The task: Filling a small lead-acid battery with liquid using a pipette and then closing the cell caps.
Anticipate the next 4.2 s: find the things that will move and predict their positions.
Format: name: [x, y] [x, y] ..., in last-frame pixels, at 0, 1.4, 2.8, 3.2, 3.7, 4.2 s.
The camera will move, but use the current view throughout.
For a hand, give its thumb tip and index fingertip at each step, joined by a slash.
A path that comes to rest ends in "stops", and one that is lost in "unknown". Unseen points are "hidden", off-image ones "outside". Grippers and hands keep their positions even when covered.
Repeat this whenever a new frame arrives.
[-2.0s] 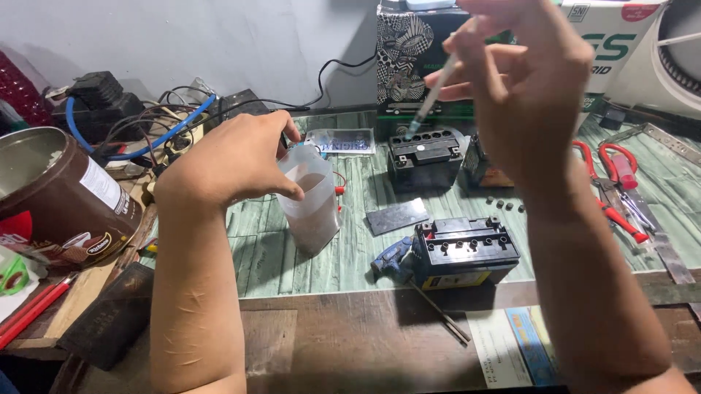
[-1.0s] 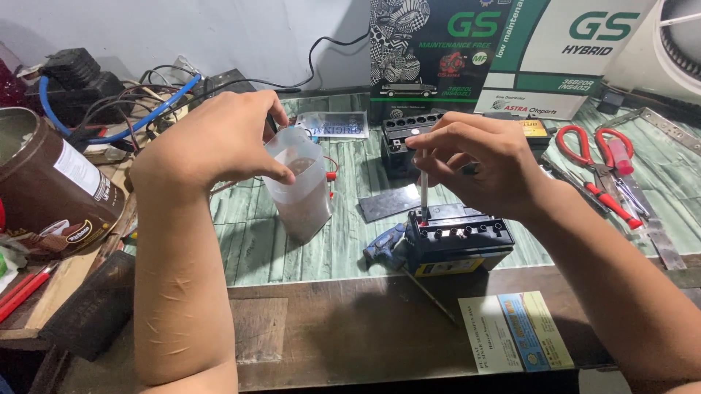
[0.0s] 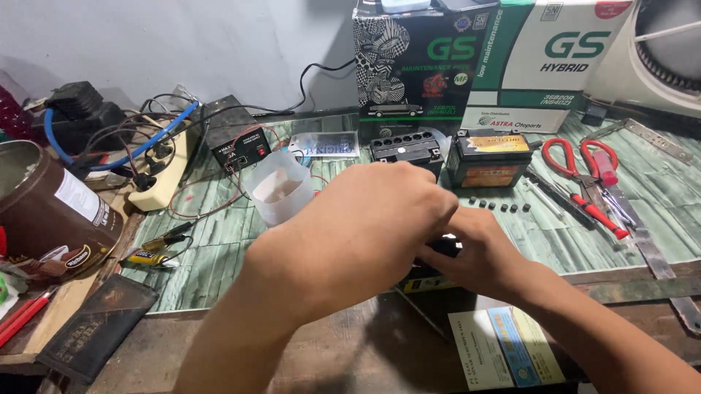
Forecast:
left hand: [388, 232]/[408, 246] [402, 219]/[410, 215] [421, 196]/[424, 208] [423, 185]/[423, 202] [430, 184]/[428, 195] [420, 179]/[428, 189]
right hand: [416, 247]/[423, 242] [415, 240]/[423, 232] [432, 217]/[441, 222] [431, 217]/[435, 221] stops

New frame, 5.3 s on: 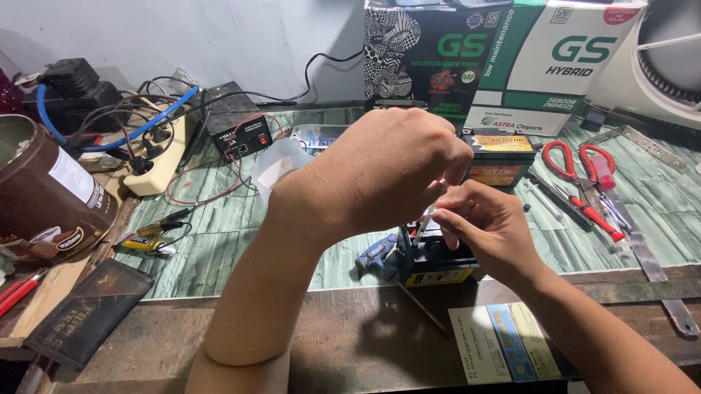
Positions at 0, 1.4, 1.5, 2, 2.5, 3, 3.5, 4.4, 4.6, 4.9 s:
left hand: [434, 178]/[432, 193] [445, 173]/[438, 175] [445, 174]/[441, 175] [453, 174]/[447, 184] [451, 178]/[446, 181] [444, 191]/[450, 197] [445, 195]/[449, 199] [450, 187]/[449, 196] [440, 194]/[446, 194] [434, 187]/[437, 192]
right hand: [437, 216]/[442, 217] [437, 216]/[442, 218] [437, 216]/[442, 217] [437, 217]/[442, 218] [437, 218]/[444, 219] [439, 221]/[445, 225] [436, 220]/[445, 226] [438, 221]/[441, 220] [430, 219]/[436, 214] [420, 211]/[423, 210]

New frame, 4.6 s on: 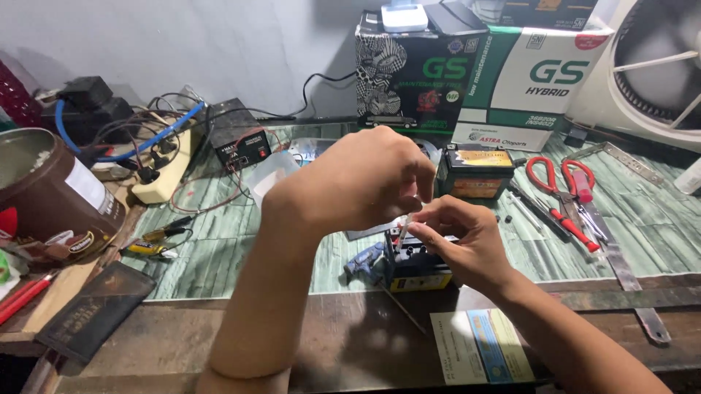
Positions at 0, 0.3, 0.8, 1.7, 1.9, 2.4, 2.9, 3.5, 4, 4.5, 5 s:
left hand: [415, 207]/[420, 207] [408, 200]/[411, 205] [413, 191]/[417, 198] [414, 202]/[413, 205] [417, 200]/[412, 208] [425, 194]/[413, 199] [425, 201]/[429, 186] [429, 192]/[418, 199] [425, 192]/[426, 191] [431, 199]/[423, 194] [423, 176]/[419, 195]

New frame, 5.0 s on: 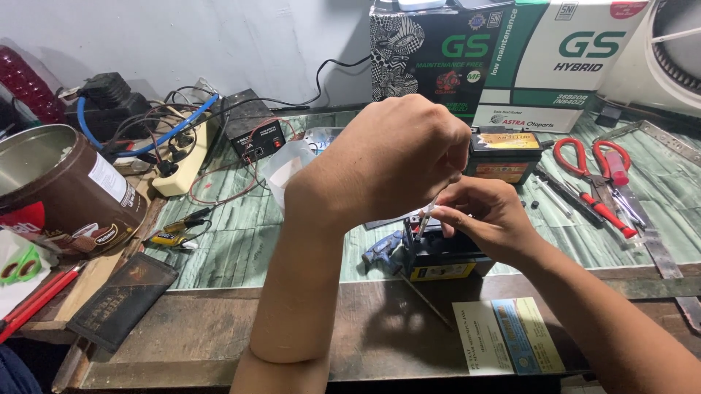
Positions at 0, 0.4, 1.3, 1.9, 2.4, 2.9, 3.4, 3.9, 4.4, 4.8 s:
left hand: [447, 156]/[442, 177] [454, 163]/[454, 161] [443, 168]/[446, 170] [453, 176]/[439, 182] [446, 171]/[448, 170] [450, 180]/[443, 181] [449, 174]/[448, 170] [451, 183]/[441, 176] [448, 179]/[439, 183] [456, 175]/[449, 173]

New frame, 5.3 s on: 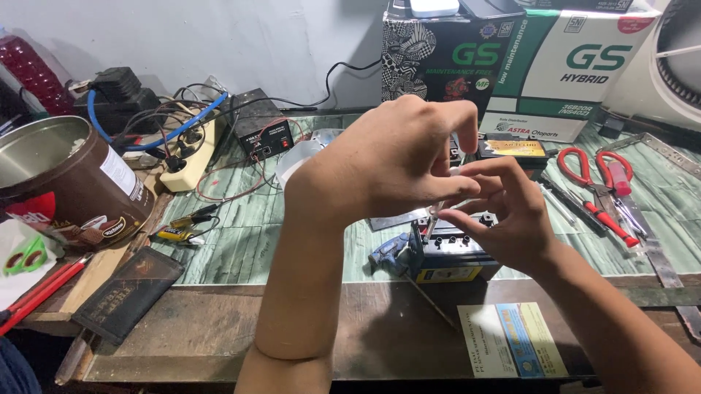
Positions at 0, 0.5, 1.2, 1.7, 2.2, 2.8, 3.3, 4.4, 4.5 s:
thin clear syringe pipette: [437, 210] [436, 197] [320, 120] [310, 143] [402, 105] [513, 188] [508, 190] [563, 175] [561, 178]
black battery with yellow label: [455, 252] [455, 252] [455, 252] [455, 252] [455, 252] [455, 252] [454, 246] [447, 236] [445, 230]
left hand: [475, 195]/[459, 160] [358, 88]/[325, 73] [283, 49]/[248, 58] [272, 55]/[235, 63] [409, 155]/[353, 69] [487, 281]/[495, 189] [457, 275]/[445, 204] [461, 264]/[435, 217] [457, 262]/[418, 202]
right hand: [441, 222]/[464, 176] [429, 214]/[437, 157] [317, 121]/[344, 61] [316, 130]/[317, 105] [440, 68]/[451, 58] [536, 148]/[547, 142] [535, 149]/[543, 139] [595, 123]/[605, 126] [581, 130]/[584, 124]

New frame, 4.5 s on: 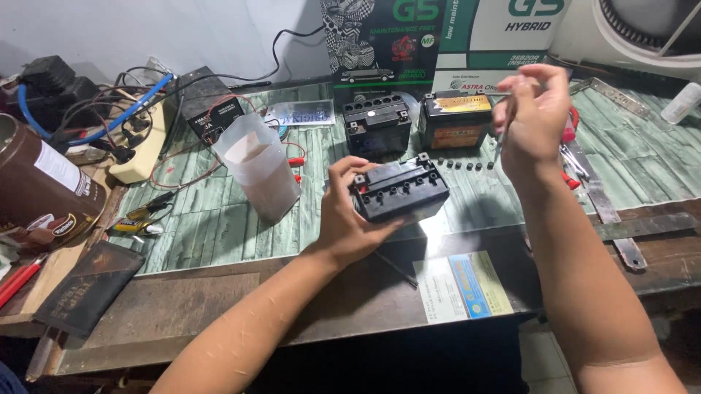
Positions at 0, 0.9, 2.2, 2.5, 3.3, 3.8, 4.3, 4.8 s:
thin clear syringe pipette: [505, 129] hidden [460, 188] stops
black battery with yellow label: [400, 192] [388, 187] [415, 204] [418, 205] [387, 194] [408, 146] [390, 183] [382, 183]
black battery with orange label: [457, 119] [457, 119] [473, 108] [460, 115] [454, 119] stops
left hand: [409, 220]/[365, 166] [396, 206]/[343, 162] [419, 232]/[382, 181] [422, 234]/[384, 182] [383, 208]/[329, 164] [343, 183]/[355, 147] [380, 201]/[354, 173] [372, 196]/[356, 180]
right hand: [520, 78]/[523, 73] [435, 159]/[435, 167] [460, 110]/[499, 71] [448, 119]/[480, 87] [454, 201]/[382, 129] [447, 136]/[404, 143] [395, 201]/[403, 142] [386, 187]/[389, 157]

